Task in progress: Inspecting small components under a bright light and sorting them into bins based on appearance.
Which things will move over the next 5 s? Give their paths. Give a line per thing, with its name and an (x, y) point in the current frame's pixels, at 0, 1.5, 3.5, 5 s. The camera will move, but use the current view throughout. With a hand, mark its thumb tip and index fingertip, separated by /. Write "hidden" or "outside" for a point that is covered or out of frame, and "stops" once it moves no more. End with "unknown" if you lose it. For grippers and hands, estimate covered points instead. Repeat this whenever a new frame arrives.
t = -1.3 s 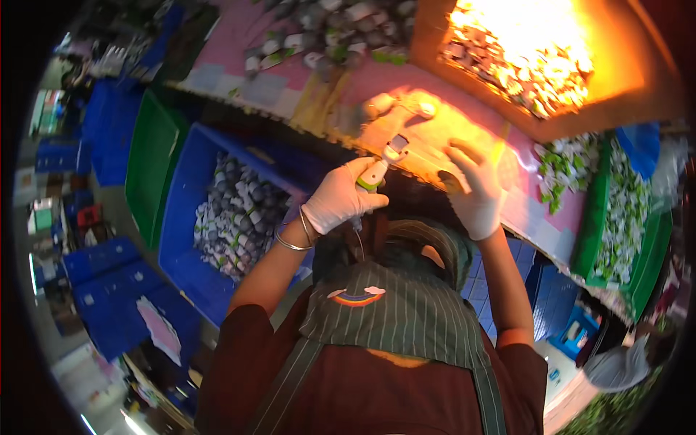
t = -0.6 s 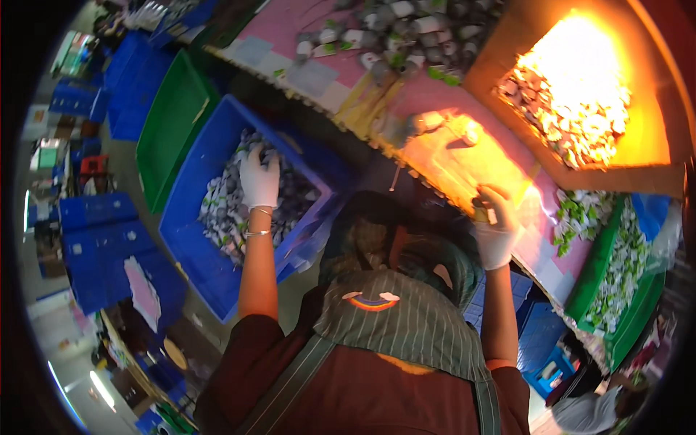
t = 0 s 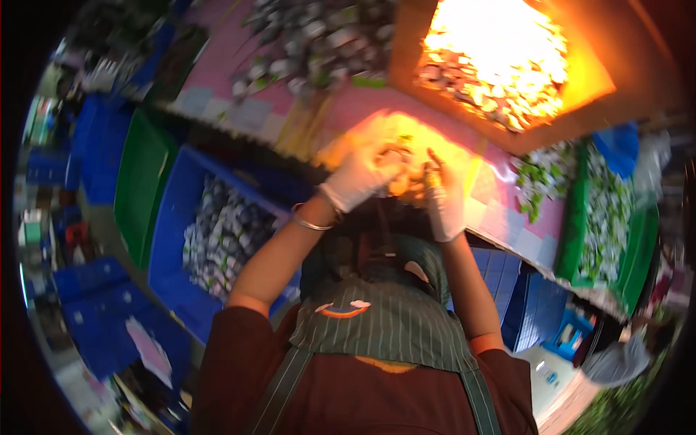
grey and white toy figure with cord: (389, 158) (389, 182) (395, 185) (377, 181)
left hand: (408, 158)/(411, 157) (391, 191)/(397, 169) (405, 200)/(407, 180) (391, 187)/(385, 172)
right hand: (427, 168)/(427, 153) (415, 184)/(401, 186) (409, 185)/(404, 174) (490, 41)/(479, 35)

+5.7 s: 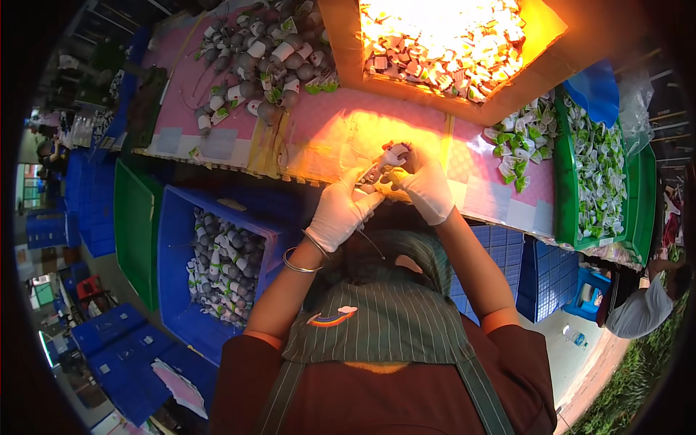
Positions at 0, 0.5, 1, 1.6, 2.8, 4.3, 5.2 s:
grey and white toy figure with cord: (369, 179) (381, 179) (371, 174) (362, 170) (362, 187) (343, 143) (343, 143)
white plastic toy leg piece: (395, 154) (405, 151) (388, 137) (377, 133) (394, 174) (362, 119) (362, 119)
white and green toy shell cover: hidden hidden (494, 168) (384, 177) (359, 189) (347, 136) (347, 136)
left hand: (381, 197)/(376, 177) (390, 192)/(383, 166) (384, 190)/(379, 172) (377, 188)/(368, 164) (375, 194)/(367, 177) (225, 108)/(222, 97) (200, 136)/(192, 129)
right hand: (382, 172)/(384, 152) (400, 168)/(399, 149) (485, 169)/(490, 163) (384, 178)/(385, 163) (427, 142)/(384, 170) (424, 174)/(426, 155) (432, 162)/(437, 156)

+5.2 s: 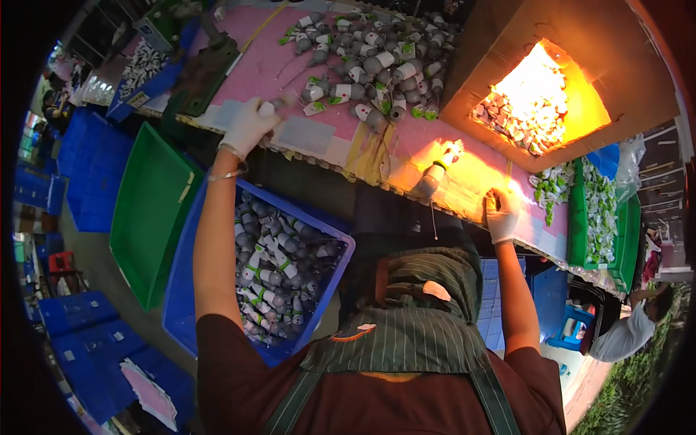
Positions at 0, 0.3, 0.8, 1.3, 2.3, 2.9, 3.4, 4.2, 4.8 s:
grey and white toy figure with cord: (268, 109) (326, 181) (411, 243) (421, 235) (443, 187) (452, 193) (453, 184) (446, 187) (452, 194)
left hand: (282, 120)/(270, 111) (326, 155)/(334, 155) (418, 250)/(420, 237) (429, 249)/(415, 215) (446, 199)/(446, 169) (463, 205)/(460, 179) (469, 190)/(458, 177) (461, 191)/(448, 171) (464, 205)/(456, 197)
right hand: (489, 196)/(493, 192) (489, 191)/(492, 189) (422, 212)/(409, 207) (436, 217)/(429, 214) (458, 185)/(454, 182) (456, 195)/(452, 182) (518, 80)/(521, 82) (505, 101)/(502, 96) (462, 187)/(468, 170)

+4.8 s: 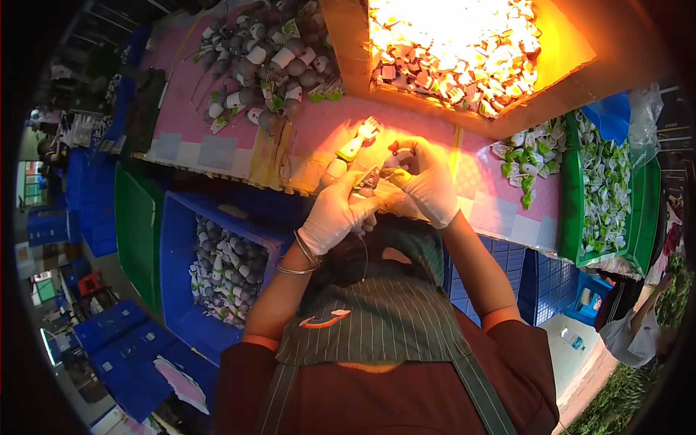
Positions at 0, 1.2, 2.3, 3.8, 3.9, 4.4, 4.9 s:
grey and white toy figure with cord: (364, 187) (377, 179) (355, 174) (342, 188) (321, 167) (335, 147) (335, 147)
white plastic toy leg piece: (398, 161) (397, 144) (369, 135) (370, 153) (343, 132) (358, 121) (358, 121)
white and green toy shell cover: hidden (501, 165) (373, 181) (346, 181) (324, 160) (340, 140) (340, 140)
left hand: (377, 201)/(375, 188) (388, 191)/(384, 183) (368, 193)/(357, 159) (364, 197)/(360, 177) (343, 174)/(334, 148) (329, 134)/(319, 115) (245, 146)/(245, 144)
right hand: (380, 176)/(388, 152) (497, 166)/(508, 163) (366, 179)/(363, 162) (399, 165)/(394, 144) (405, 169)/(407, 145) (410, 180)/(410, 160) (405, 179)/(403, 164)

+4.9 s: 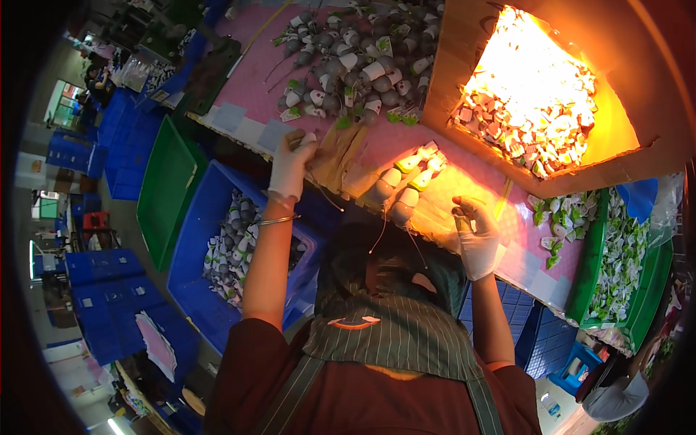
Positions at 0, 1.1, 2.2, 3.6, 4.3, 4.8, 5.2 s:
grey and white toy figure with cord: (308, 147) (408, 208) (401, 202) (403, 201) (426, 208) (420, 207) (419, 206)
white plastic toy leg piece: hidden hidden hidden (508, 126) (456, 190) (450, 177) (445, 176)
left hand: (312, 142)/(311, 140) (420, 221)/(415, 180) (414, 217)/(405, 190) (416, 212)/(413, 200) (435, 223)/(430, 208) (433, 220)/(425, 208) (435, 216)/(423, 208)
right hand: (455, 215)/(456, 200) (436, 208)/(432, 192) (425, 203)/(428, 192) (505, 120)/(505, 111) (445, 197)/(448, 185) (478, 201)/(482, 190) (524, 216)/(538, 214)

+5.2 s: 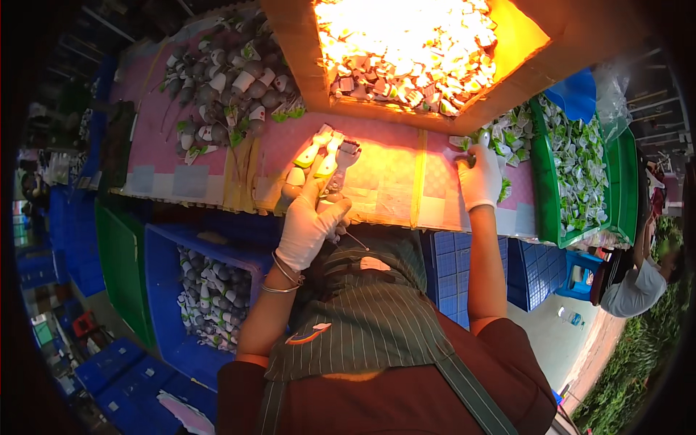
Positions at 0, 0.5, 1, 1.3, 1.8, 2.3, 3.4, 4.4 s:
grey and white toy figure with cord: (325, 169) (325, 169) (325, 169) (325, 169) (325, 169) (325, 169) (335, 155) (227, 361)
grey and white toy figure with cord: (302, 163) (302, 163) (302, 163) (302, 163) (302, 163) (302, 163) (313, 160) (223, 358)
grey and white toy figure with cord: (332, 194) (326, 184) (326, 189) (332, 199) (324, 207) (315, 238) (321, 187) (231, 366)
white plastic toy leg piece: (347, 153) (339, 140) (339, 148) (358, 160) (355, 191) hidden hidden hidden
white and green toy shell cover: (465, 159) (352, 178) (342, 185) (336, 192) (324, 206) hidden hidden hidden
left hand: (350, 198)/(338, 193) (347, 191)/(330, 163) (341, 202)/(328, 173) (349, 207)/(340, 173) (334, 213)/(327, 194) (333, 221)/(337, 236) (330, 172)/(315, 154) (238, 361)/(218, 359)
right hand: (457, 158)/(471, 151) (350, 184)/(353, 172) (341, 189)/(338, 170) (341, 194)/(338, 176) (375, 160)/(350, 188) (354, 215)/(346, 210) (394, 177)/(391, 156) (379, 170)/(371, 155)

